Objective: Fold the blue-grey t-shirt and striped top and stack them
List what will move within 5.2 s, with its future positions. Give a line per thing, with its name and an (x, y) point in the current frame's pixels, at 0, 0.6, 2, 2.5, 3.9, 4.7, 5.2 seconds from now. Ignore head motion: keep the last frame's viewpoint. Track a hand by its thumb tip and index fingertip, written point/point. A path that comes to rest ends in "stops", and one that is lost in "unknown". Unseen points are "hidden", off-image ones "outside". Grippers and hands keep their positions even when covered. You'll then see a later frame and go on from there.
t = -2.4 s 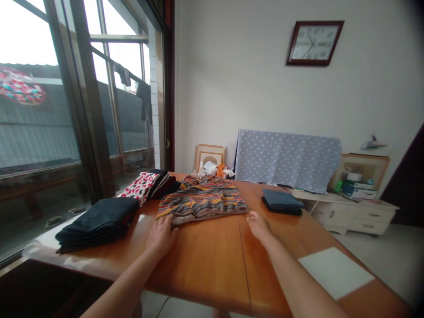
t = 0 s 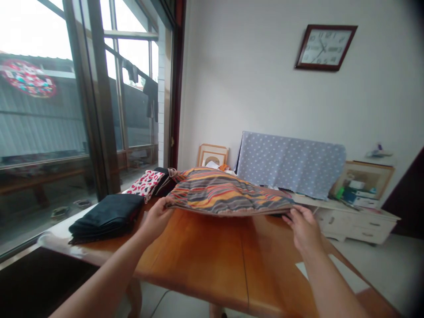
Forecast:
multicolored striped top: (222, 195) (220, 217) (219, 241) (217, 240) (214, 241) (214, 231) (209, 226)
left hand: (176, 207)/(176, 203) (168, 242)/(169, 239) (188, 287)/(193, 278) (172, 282)/(177, 286) (121, 274)/(117, 280) (178, 204)/(178, 209) (177, 207)/(178, 207)
right hand: (291, 209)/(295, 207) (292, 255)/(292, 253) (268, 307)/(265, 303) (268, 304)/(267, 310) (267, 287)/(265, 283) (241, 251)/(244, 254) (203, 200)/(205, 203)

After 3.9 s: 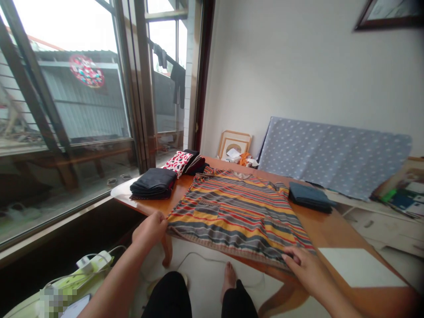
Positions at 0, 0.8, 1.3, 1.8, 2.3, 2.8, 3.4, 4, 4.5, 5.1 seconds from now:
multicolored striped top: (237, 212) (236, 206) (231, 203) (232, 202) (233, 202) (233, 202) (232, 200) (232, 199) (234, 201) (235, 202)
left hand: (166, 222)/(163, 226) (205, 181)/(204, 184) (203, 184)/(204, 184) (204, 185)/(203, 185) (201, 183)/(201, 181) (202, 178)/(203, 177) (205, 181)/(204, 184) (200, 177)/(202, 176) (207, 186)/(205, 185) (207, 179)/(205, 184)
right hand: (284, 256)/(283, 254) (262, 225)/(264, 228) (226, 180)/(228, 183) (208, 171)/(210, 172) (217, 175)/(218, 175) (219, 175)/(220, 173) unknown

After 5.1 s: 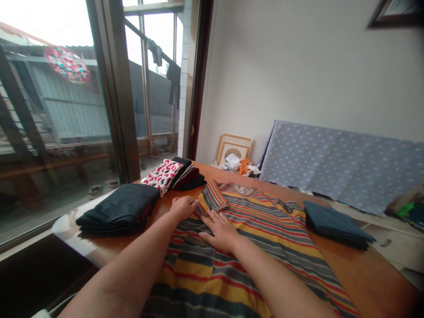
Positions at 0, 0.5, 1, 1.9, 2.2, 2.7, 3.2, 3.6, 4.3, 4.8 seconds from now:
left hand: (200, 201)/(197, 207) (192, 205)/(188, 208) (214, 200)/(212, 208) (219, 208)/(215, 209) stops
right hand: (200, 237)/(201, 217) (200, 237)/(201, 217) (210, 230)/(205, 219) (296, 200)/(298, 199) (288, 201)/(289, 200) (287, 214)/(286, 207) (299, 205)/(300, 206) (300, 207)/(299, 212) (300, 232)/(303, 238) (290, 223)/(286, 224)

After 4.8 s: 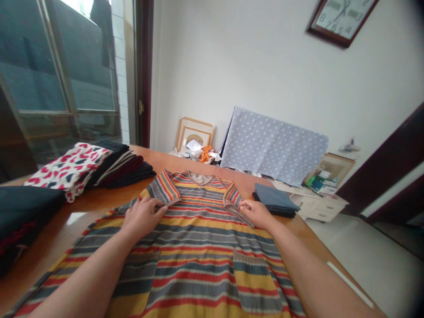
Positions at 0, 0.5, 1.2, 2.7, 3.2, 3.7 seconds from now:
multicolored striped top: (199, 234) (197, 241) (189, 234) (182, 260) (192, 255) (195, 253)
left hand: (167, 207)/(163, 207) (167, 210)/(163, 207) (158, 211)/(160, 208) outside/(90, 310) outside outside
right hand: (243, 210)/(240, 211) (230, 214)/(223, 208) (162, 217)/(160, 214) (201, 245)/(198, 234) (303, 314)/(300, 312) outside

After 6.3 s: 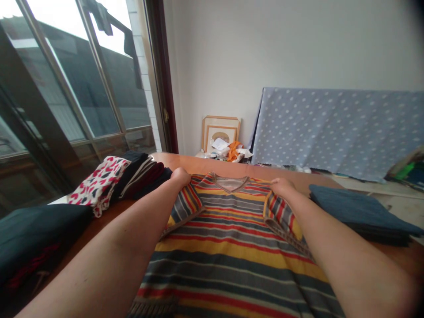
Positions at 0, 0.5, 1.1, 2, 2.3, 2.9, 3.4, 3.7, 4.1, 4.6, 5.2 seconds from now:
multicolored striped top: (229, 261) (234, 273) outside hidden hidden outside outside outside outside outside outside
right hand: (270, 188)/(270, 186) (278, 193)/(277, 190) outside unknown

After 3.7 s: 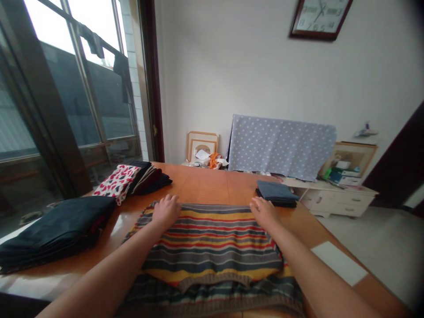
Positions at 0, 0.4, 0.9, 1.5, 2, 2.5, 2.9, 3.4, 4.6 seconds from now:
left hand: (181, 203)/(179, 198) (176, 214)/(172, 204) (139, 237)/(136, 222) (161, 297)/(178, 276) (164, 284)/(175, 279) (139, 251)/(140, 245) (138, 258)/(138, 251) (171, 243)/(169, 229) (170, 217)/(162, 207)
right hand: (252, 206)/(252, 200) (250, 221)/(255, 212) (266, 246)/(267, 232) (268, 292)/(256, 275) (269, 290)/(259, 285) (264, 277)/(257, 255) (259, 288)/(257, 262) (254, 261)/(257, 238) unknown

